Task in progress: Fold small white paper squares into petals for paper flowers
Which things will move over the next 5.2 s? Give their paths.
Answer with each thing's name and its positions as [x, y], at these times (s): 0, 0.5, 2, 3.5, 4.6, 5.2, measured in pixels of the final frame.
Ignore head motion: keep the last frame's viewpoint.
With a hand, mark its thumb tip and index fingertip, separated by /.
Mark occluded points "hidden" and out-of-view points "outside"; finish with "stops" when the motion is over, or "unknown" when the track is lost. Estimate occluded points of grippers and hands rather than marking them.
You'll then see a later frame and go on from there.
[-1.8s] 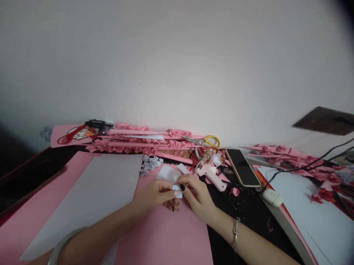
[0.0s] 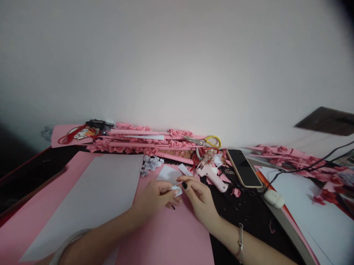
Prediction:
left hand: [181, 191]/[180, 198] [183, 188]/[181, 194] [175, 193]/[178, 195] [173, 188]/[173, 195] [170, 191]/[176, 189] [175, 187]/[178, 187]
right hand: [184, 184]/[179, 194] [186, 190]/[174, 190] [183, 189]/[187, 198] [184, 188]/[179, 192] [183, 190]/[181, 197] [184, 187]/[181, 193]

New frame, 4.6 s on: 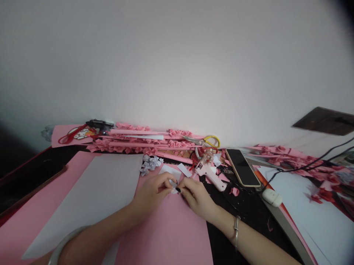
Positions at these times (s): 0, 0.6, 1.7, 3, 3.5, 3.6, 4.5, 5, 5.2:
small folded white paper petal: [174, 187] [175, 188] [177, 197] stops
left hand: [170, 190]/[175, 188] [174, 186]/[177, 185] [177, 194]/[175, 200] [171, 196]/[170, 201] [174, 202]/[174, 205] [175, 202]/[174, 205] [178, 205]/[176, 208] [175, 199]/[175, 206] [174, 197]/[173, 205]
right hand: [182, 188]/[180, 196] [183, 185]/[180, 192] [181, 192]/[184, 203] [182, 194]/[184, 203] [182, 196]/[177, 205] [183, 197]/[177, 206] [184, 202]/[179, 209] stops

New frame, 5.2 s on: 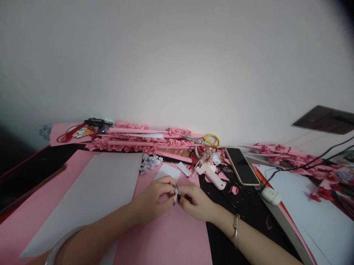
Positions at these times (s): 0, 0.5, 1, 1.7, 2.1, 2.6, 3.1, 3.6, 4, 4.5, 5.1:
left hand: [173, 196]/[172, 204] [170, 197]/[171, 203] [169, 191]/[169, 198] [173, 189]/[167, 199] [175, 185]/[168, 197] [176, 194]/[171, 203] [175, 191]/[168, 200] [178, 193]/[171, 202] [181, 202]/[178, 206] [184, 196]/[180, 205] [179, 189]/[171, 201]
right hand: [183, 200]/[179, 206] [182, 199]/[180, 204] [182, 196]/[183, 199] [178, 189]/[180, 199] [181, 188]/[181, 195] [177, 190]/[182, 199] [176, 188]/[180, 197] [176, 188]/[182, 200] [175, 191]/[183, 206] [178, 187]/[183, 203] [180, 188]/[176, 183]

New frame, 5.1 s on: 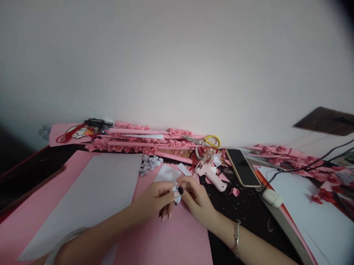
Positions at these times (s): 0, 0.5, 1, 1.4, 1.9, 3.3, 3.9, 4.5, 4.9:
small folded white paper petal: [178, 194] [177, 194] [178, 198] [178, 197] [180, 196] [180, 197] [178, 189] [176, 187] [175, 184]
left hand: [180, 191]/[172, 203] [180, 190]/[171, 201] [180, 193]/[171, 204] [181, 194]/[173, 204] [181, 191]/[174, 203] [182, 197]/[174, 202] [170, 194]/[171, 204] [176, 185]/[173, 185] [175, 190]/[174, 179]
right hand: [181, 190]/[176, 185] [181, 192]/[175, 191] [180, 194]/[179, 201] [179, 192]/[184, 204] [179, 190]/[184, 203] [182, 192]/[183, 205] [182, 188]/[184, 199] stops

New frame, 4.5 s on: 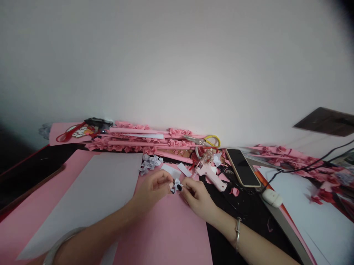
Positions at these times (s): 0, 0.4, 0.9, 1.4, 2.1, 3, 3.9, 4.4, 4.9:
left hand: [176, 185]/[173, 185] [175, 190]/[174, 179] [174, 189]/[179, 185] [175, 190]/[177, 189] [178, 186]/[177, 190] [179, 185]/[184, 184] [180, 185]/[187, 181] [179, 184]/[184, 182] [181, 185]/[185, 189]
right hand: [179, 187]/[184, 196] [180, 190]/[183, 197] [181, 190]/[183, 197] [181, 189]/[184, 197] [181, 193]/[178, 188] [184, 192]/[180, 189] [184, 191]/[180, 190] [183, 194]/[177, 192] [180, 196]/[173, 193]

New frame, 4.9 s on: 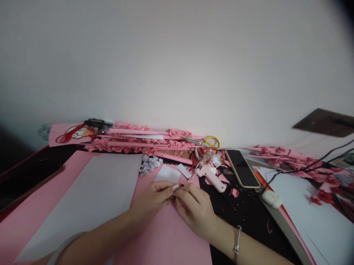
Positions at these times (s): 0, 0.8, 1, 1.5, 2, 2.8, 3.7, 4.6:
small folded white paper petal: [175, 192] [177, 191] [177, 191] [176, 192] [174, 189] [173, 194] [177, 194] [173, 184]
left hand: [180, 187]/[184, 191] [179, 186]/[180, 189] [179, 185]/[179, 189] [179, 185]/[178, 191] [177, 181]/[178, 185] [178, 186]/[169, 200] [182, 190]/[182, 195] [176, 185]/[175, 180]
right hand: [180, 198]/[173, 195] [183, 195]/[180, 194] [184, 195]/[180, 194] [182, 197]/[178, 195] [181, 196]/[177, 191] [180, 199]/[173, 200] [182, 196]/[176, 195] [207, 178]/[211, 165]

